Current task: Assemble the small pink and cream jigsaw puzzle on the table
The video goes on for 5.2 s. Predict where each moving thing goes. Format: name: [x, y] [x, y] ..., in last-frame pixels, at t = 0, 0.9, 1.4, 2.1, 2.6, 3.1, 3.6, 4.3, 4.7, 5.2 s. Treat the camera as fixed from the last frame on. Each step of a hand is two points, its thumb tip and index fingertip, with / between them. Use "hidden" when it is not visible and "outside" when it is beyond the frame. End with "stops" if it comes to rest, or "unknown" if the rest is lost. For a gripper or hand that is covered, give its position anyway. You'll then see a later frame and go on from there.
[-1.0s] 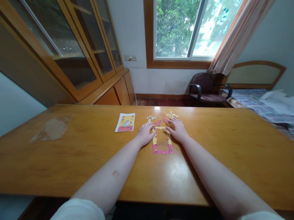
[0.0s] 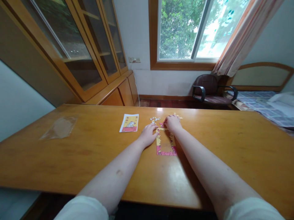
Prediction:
pink puzzle piece with black and white marks: [165, 123] [163, 143] [165, 143] [165, 143] [165, 141] [164, 142] stops
left hand: [158, 132]/[158, 128] [156, 130]/[158, 128] [155, 135]/[159, 130] [158, 138]/[158, 135] stops
right hand: [165, 123]/[165, 123] [163, 143]/[162, 144] [168, 138]/[168, 137] [168, 138]/[168, 133] [165, 141]/[166, 139] [163, 143]/[165, 142] [165, 142]/[165, 142] [162, 143]/[164, 142] [163, 143]/[164, 142] [163, 144]/[162, 144]

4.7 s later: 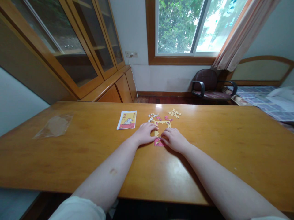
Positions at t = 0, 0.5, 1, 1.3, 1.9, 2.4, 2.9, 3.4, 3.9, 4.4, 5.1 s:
bunch of loose pink puzzle pieces: [165, 119] [165, 119] [165, 119] [165, 119] [165, 119] [163, 119] [166, 121] [178, 125] stops
right hand: [161, 139]/[162, 138] [161, 140]/[160, 140] [161, 140]/[160, 140] [162, 139]/[159, 140] [162, 139]/[160, 138] [155, 126]/[157, 117] [161, 122]/[162, 117] [175, 129]/[174, 124] [182, 125]/[178, 121] [185, 129]/[180, 128] [181, 128]/[180, 128]

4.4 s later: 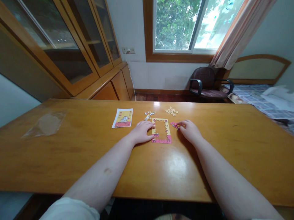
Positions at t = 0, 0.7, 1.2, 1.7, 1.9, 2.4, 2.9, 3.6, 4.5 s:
pink puzzle piece with black and white marks: hidden [177, 128] [179, 130] [179, 129] [178, 129] [178, 130] [177, 131] [165, 132] [160, 133]
left hand: [154, 137]/[155, 129] [154, 136]/[155, 129] [154, 136]/[155, 129] [154, 135]/[155, 129] [154, 135]/[155, 130] [154, 135]/[156, 130] [154, 135]/[156, 130] [158, 137]/[161, 132] [159, 134]/[159, 132]
right hand: [181, 127]/[177, 126] [177, 126]/[177, 126] [183, 124]/[181, 124] [181, 130]/[177, 129] [180, 130]/[177, 130] [180, 129]/[179, 129] [179, 131]/[178, 132] [167, 133]/[167, 134] [163, 134]/[162, 134]

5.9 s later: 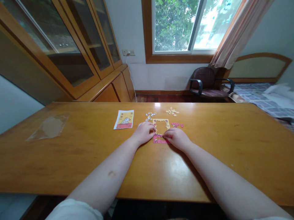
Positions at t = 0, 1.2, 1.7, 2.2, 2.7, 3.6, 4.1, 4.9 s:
pink puzzle piece with black and white marks: hidden hidden hidden [175, 127] [175, 128] [175, 130] [173, 130] [169, 133]
right hand: [165, 137]/[162, 138] [166, 135]/[164, 137] [170, 131]/[168, 132] [178, 127]/[175, 128] [175, 129]/[176, 129] [175, 131]/[175, 131] [174, 132]/[172, 130] [169, 135]/[168, 135]

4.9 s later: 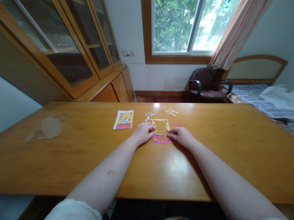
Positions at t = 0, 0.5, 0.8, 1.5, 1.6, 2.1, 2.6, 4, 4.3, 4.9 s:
left hand: [154, 132]/[155, 132] [156, 134]/[156, 133] [156, 134]/[157, 134] [156, 134]/[157, 135] [157, 136]/[159, 135] [158, 140]/[162, 138] [158, 140]/[162, 138] [153, 134]/[154, 134] [155, 134]/[156, 133] [156, 135]/[157, 131]
right hand: [169, 135]/[167, 135] [171, 136]/[170, 136] [170, 136]/[170, 136] [168, 136]/[167, 137] [169, 136]/[167, 136] [169, 136]/[167, 135] [170, 137]/[166, 137] [165, 144]/[165, 133] [166, 142]/[166, 132] [168, 139]/[167, 129]

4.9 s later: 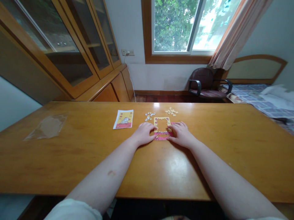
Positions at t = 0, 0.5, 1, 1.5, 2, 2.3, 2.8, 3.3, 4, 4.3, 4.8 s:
plain pink puzzle piece: hidden [173, 124] [174, 124] [175, 126] [175, 128] [173, 129] [167, 134] [164, 134] stops
right hand: [168, 138]/[167, 129] [180, 124]/[179, 123] [175, 127]/[174, 124] [175, 126]/[174, 127] [175, 128]/[176, 129] [175, 128]/[176, 130] [169, 133]/[168, 134] [166, 135]/[165, 134] [164, 137]/[162, 137] [163, 139]/[165, 138] [163, 138]/[161, 137]

